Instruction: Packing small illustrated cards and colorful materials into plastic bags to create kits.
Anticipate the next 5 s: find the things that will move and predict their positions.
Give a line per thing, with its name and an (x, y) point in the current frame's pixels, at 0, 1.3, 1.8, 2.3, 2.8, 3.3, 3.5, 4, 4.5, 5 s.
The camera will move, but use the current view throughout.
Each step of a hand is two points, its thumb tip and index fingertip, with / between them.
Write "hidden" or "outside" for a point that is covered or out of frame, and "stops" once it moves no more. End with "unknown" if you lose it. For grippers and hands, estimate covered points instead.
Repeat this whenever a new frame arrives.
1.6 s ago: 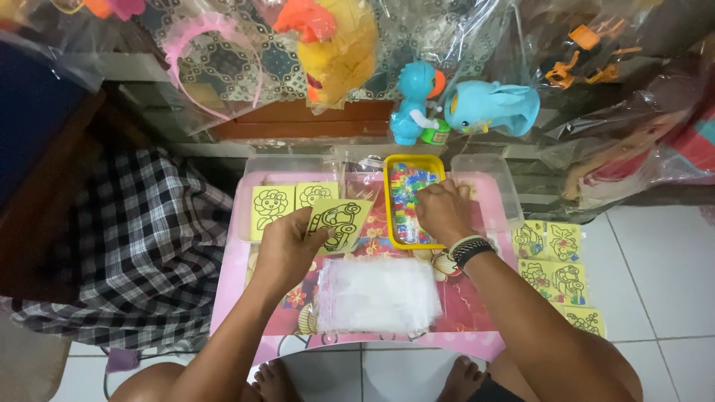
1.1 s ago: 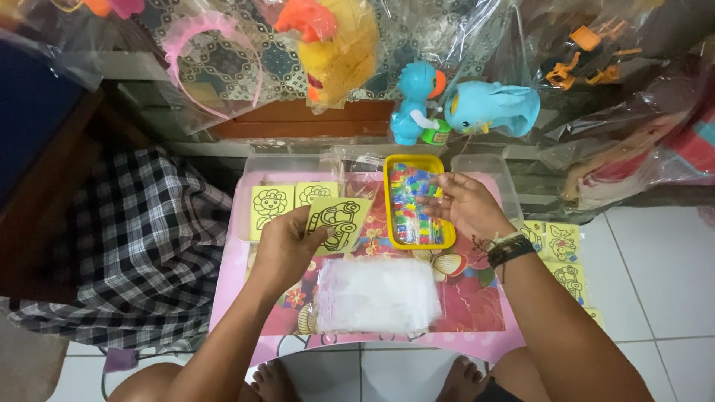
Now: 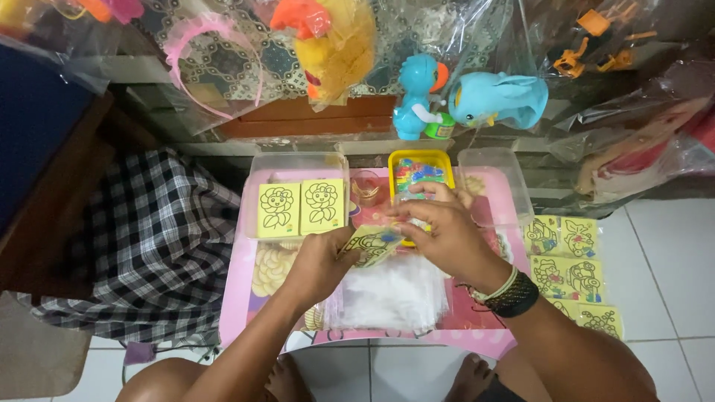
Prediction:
yellow car picture card in clear bag: (371, 242) (279, 209) (285, 209) (328, 217) (348, 231) (351, 234) (349, 236) (348, 231) (352, 239) (344, 234)
strip of colorful packets: (388, 237) (294, 211) (302, 211) hidden hidden hidden (370, 236) (365, 228) (369, 239) (361, 232)
thin wooden stick: hidden (358, 181) (355, 177) (390, 169) (370, 203) (375, 209) hidden hidden hidden hidden
left hand: (356, 257)/(358, 248) (268, 225)/(267, 220) (274, 226)/(275, 220) (308, 235)/(307, 232) (335, 244)/(332, 241) (337, 249)/(324, 253) (340, 249)/(332, 251) (346, 245)/(346, 235) (331, 213)/(317, 170) (329, 220)/(336, 202)
right hand: (402, 228)/(392, 219) (361, 189)/(361, 186) (365, 176)/(363, 169) (410, 160)/(411, 155) (376, 196)/(376, 193) (384, 199)/(384, 195) (370, 209)/(367, 210) (376, 199)/(373, 197) (386, 191)/(371, 202) (382, 193)/(384, 169)

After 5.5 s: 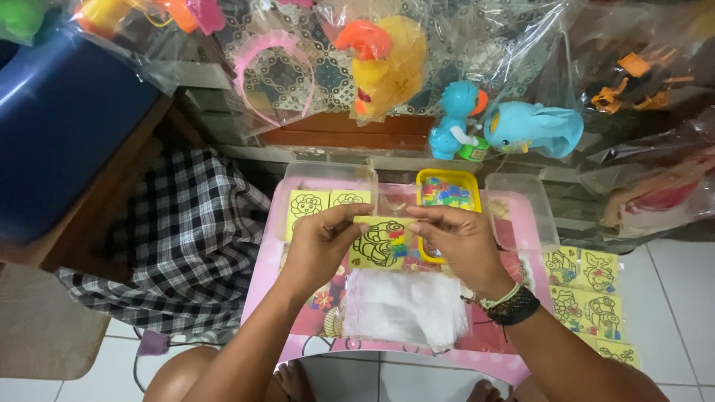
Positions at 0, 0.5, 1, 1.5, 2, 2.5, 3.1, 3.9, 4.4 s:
yellow car picture card in clear bag: (380, 242) (384, 244) (384, 235) (554, 248) (599, 310) (582, 320) hidden hidden hidden
strip of colorful packets: (398, 243) (400, 243) (401, 233) (578, 251) (617, 314) hidden hidden hidden hidden
empty clear plastic bag: (404, 307) (404, 307) (404, 307) (404, 307) (404, 307) (404, 307) (404, 307) (395, 310) (380, 246)
left hand: (364, 230)/(372, 210) (366, 232)/(365, 224) (359, 224)/(362, 212) (367, 244)/(367, 236) (317, 280)/(320, 280) outside (377, 269)/(378, 257) (343, 260)/(348, 247) (356, 245)/(337, 219)
right hand: (413, 230)/(412, 211) (411, 224)/(410, 223) (409, 228)/(413, 222) (592, 251)/(591, 245) (625, 312)/(624, 309) (602, 320)/(601, 317) (622, 257)/(623, 246) (389, 286)/(387, 273) (400, 245)/(396, 240)

